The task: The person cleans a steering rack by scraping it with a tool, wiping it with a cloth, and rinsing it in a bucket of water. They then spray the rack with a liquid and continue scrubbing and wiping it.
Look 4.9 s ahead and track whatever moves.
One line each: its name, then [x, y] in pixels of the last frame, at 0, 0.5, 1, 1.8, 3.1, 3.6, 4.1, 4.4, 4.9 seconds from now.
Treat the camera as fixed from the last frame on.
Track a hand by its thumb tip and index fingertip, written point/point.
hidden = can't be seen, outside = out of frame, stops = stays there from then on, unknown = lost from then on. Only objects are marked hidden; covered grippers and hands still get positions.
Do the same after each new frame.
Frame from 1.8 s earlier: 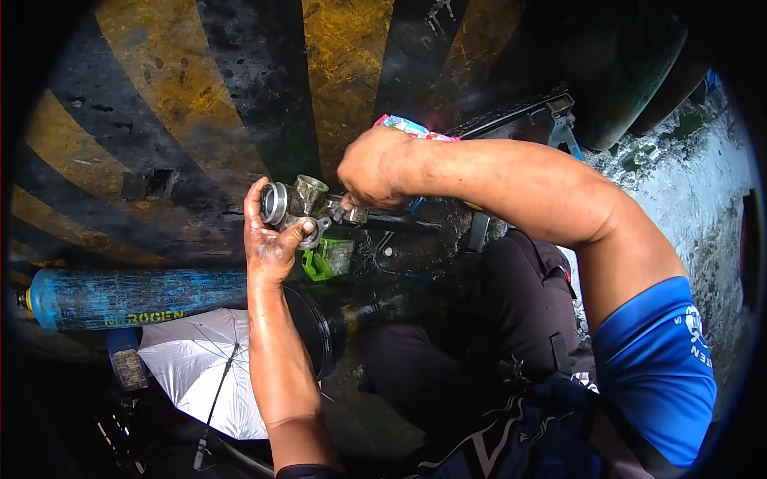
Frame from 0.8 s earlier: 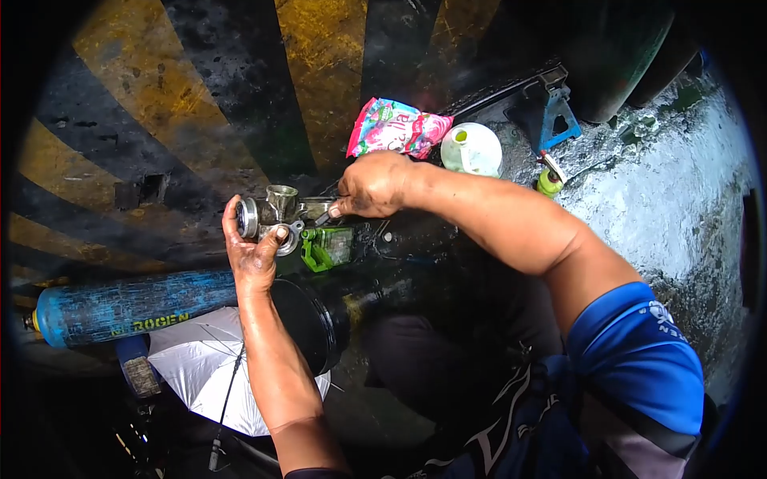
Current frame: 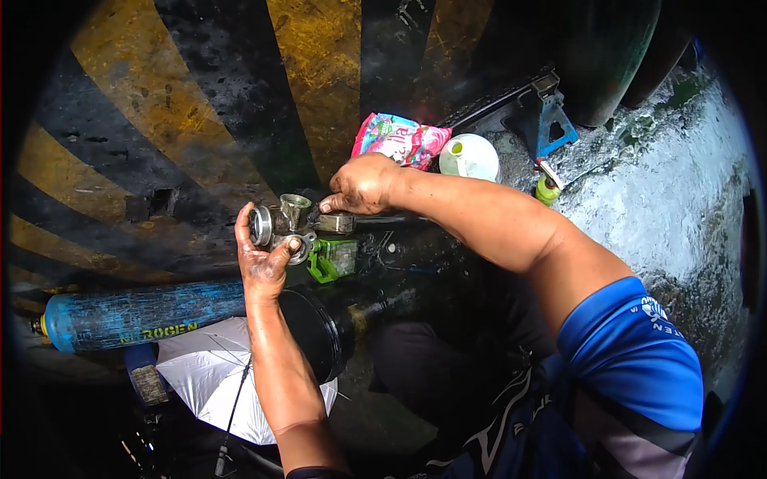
metal steering rack: [328, 223] [330, 235] [321, 249] [327, 252] [317, 253] [327, 253] [312, 254] [302, 252] [317, 253]
small metal scraper blade: [316, 214] [316, 227] [320, 242] [288, 236] [297, 223] [300, 232] [309, 247] [303, 264] [282, 241]
left hand: [299, 239]/[252, 200] [299, 258]/[253, 216] [268, 240]/[253, 236] [260, 251]/[265, 233] [256, 242]/[258, 228] [262, 255]/[262, 233] [265, 245]/[261, 234] [260, 245]/[260, 236] [262, 239]/[264, 234]
right hand: [323, 208]/[345, 199] [320, 221]/[339, 212] [332, 239]/[356, 239] [296, 225]/[320, 205] [316, 225]/[337, 234] [316, 227]/[339, 227] [321, 240]/[345, 243] [312, 252]/[340, 246] [292, 240]/[311, 223]

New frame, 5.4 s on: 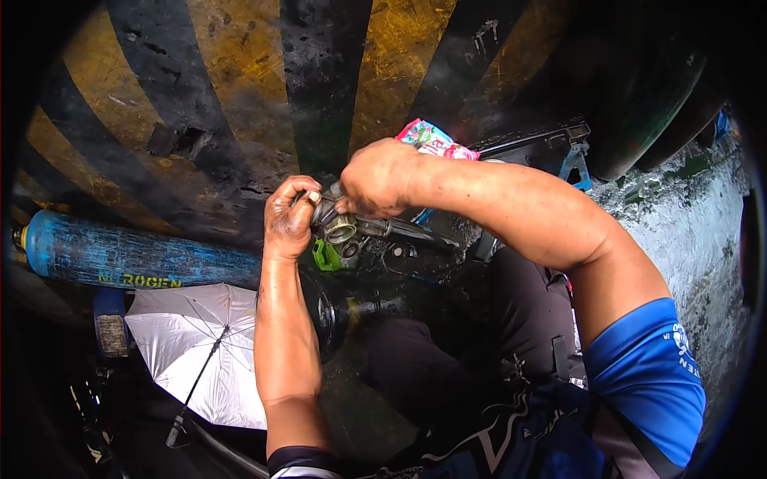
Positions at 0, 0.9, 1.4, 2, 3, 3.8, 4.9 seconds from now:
metal steering rack: [363, 225] [393, 229] [358, 217] [343, 219] [358, 216] [364, 221] [350, 215]
small metal scraper blade: [331, 213] [328, 230] [347, 208] [327, 195] [361, 203] [363, 175] [354, 225]
left hand: [316, 191]/[318, 186] [326, 187]/[326, 186] [317, 190]/[318, 188] [304, 188]/[305, 185] [292, 181]/[293, 179] [291, 190]/[293, 187] [281, 182]/[284, 182]
right hand: [342, 212]/[366, 203] [347, 215]/[370, 205] [362, 204]/[383, 212] [344, 195]/[363, 210] [373, 202]/[387, 216] [371, 178]/[386, 190] [362, 225]/[380, 238]

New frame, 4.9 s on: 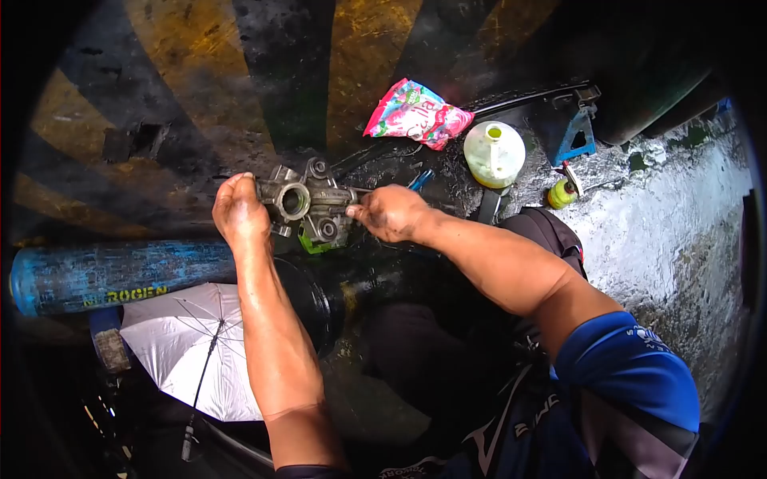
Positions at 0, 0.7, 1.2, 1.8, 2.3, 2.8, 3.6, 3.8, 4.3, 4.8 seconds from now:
metal steering rack: [334, 200] [340, 186] [353, 196] [362, 195] [358, 198] [400, 219] [363, 202] [371, 202] [358, 208] [353, 204]
small metal scraper blade: [340, 210] [338, 197] [370, 184] [365, 175] [371, 189] [385, 191] [371, 206] [388, 205] [344, 190] [359, 204]
left hand: [247, 172]/[251, 170] [257, 147]/[261, 148] [261, 155]/[264, 152] [273, 156]/[272, 150] [274, 172]/[274, 158] [350, 240]/[326, 212] [306, 149]/[286, 144] [299, 151]/[284, 146] [289, 177]/[277, 157] [266, 165]/[257, 155]
right hand: [350, 210]/[372, 221] [360, 197]/[381, 207] [375, 189]/[384, 200] [384, 176]/[399, 189] [384, 191]/[402, 191] [398, 175]/[419, 167] [389, 202]/[413, 194] [410, 209]/[439, 200] [359, 180]/[381, 186] [375, 213]/[386, 225]

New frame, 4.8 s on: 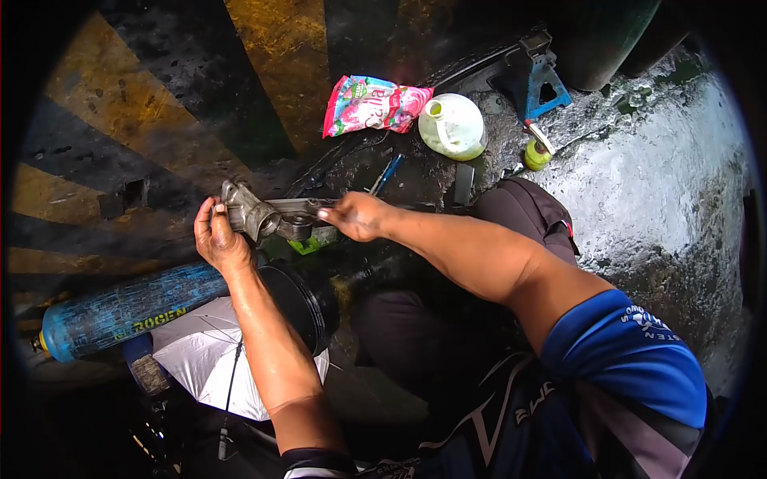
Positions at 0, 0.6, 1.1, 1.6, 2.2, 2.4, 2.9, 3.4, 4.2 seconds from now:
metal steering rack: [300, 214] [297, 224] [305, 217] [309, 226] [264, 226] [278, 210] [252, 173] [254, 188] [254, 200]
small metal scraper blade: [312, 211] [353, 205] [478, 166] hidden hidden hidden hidden hidden hidden
green spray bottle: [538, 151] [538, 151] [538, 151] [538, 152] [546, 126] [528, 134] [312, 287] [307, 291] [306, 282]
left hand: [217, 203]/[211, 195] [215, 223]/[208, 215] [223, 217]/[207, 208] [237, 241]/[210, 225] [267, 214]/[225, 213] [291, 189]/[236, 197] [280, 153]/[216, 167] [286, 184]/[215, 178] [279, 213]/[217, 184]
right hand: [328, 216]/[342, 224] [363, 202]/[377, 206] [496, 167]/[502, 174] [538, 165]/[558, 132] [537, 94]/[539, 80] [507, 90]/[496, 59] [290, 215]/[243, 168] [272, 227]/[247, 182] [269, 230]/[245, 184]

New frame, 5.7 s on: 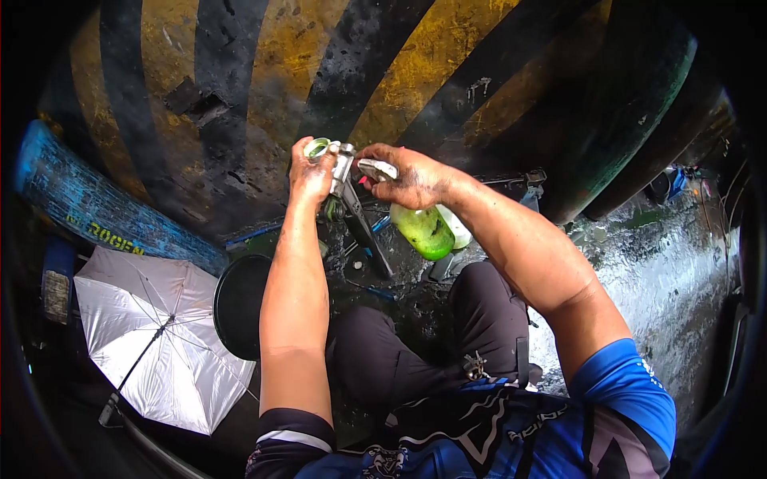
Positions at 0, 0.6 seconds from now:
green spray bottle: [416, 220] [408, 243]
left hand: [338, 146]/[311, 135] [324, 143]/[296, 147]
right hand: [377, 186]/[360, 158] [377, 207]/[363, 183]

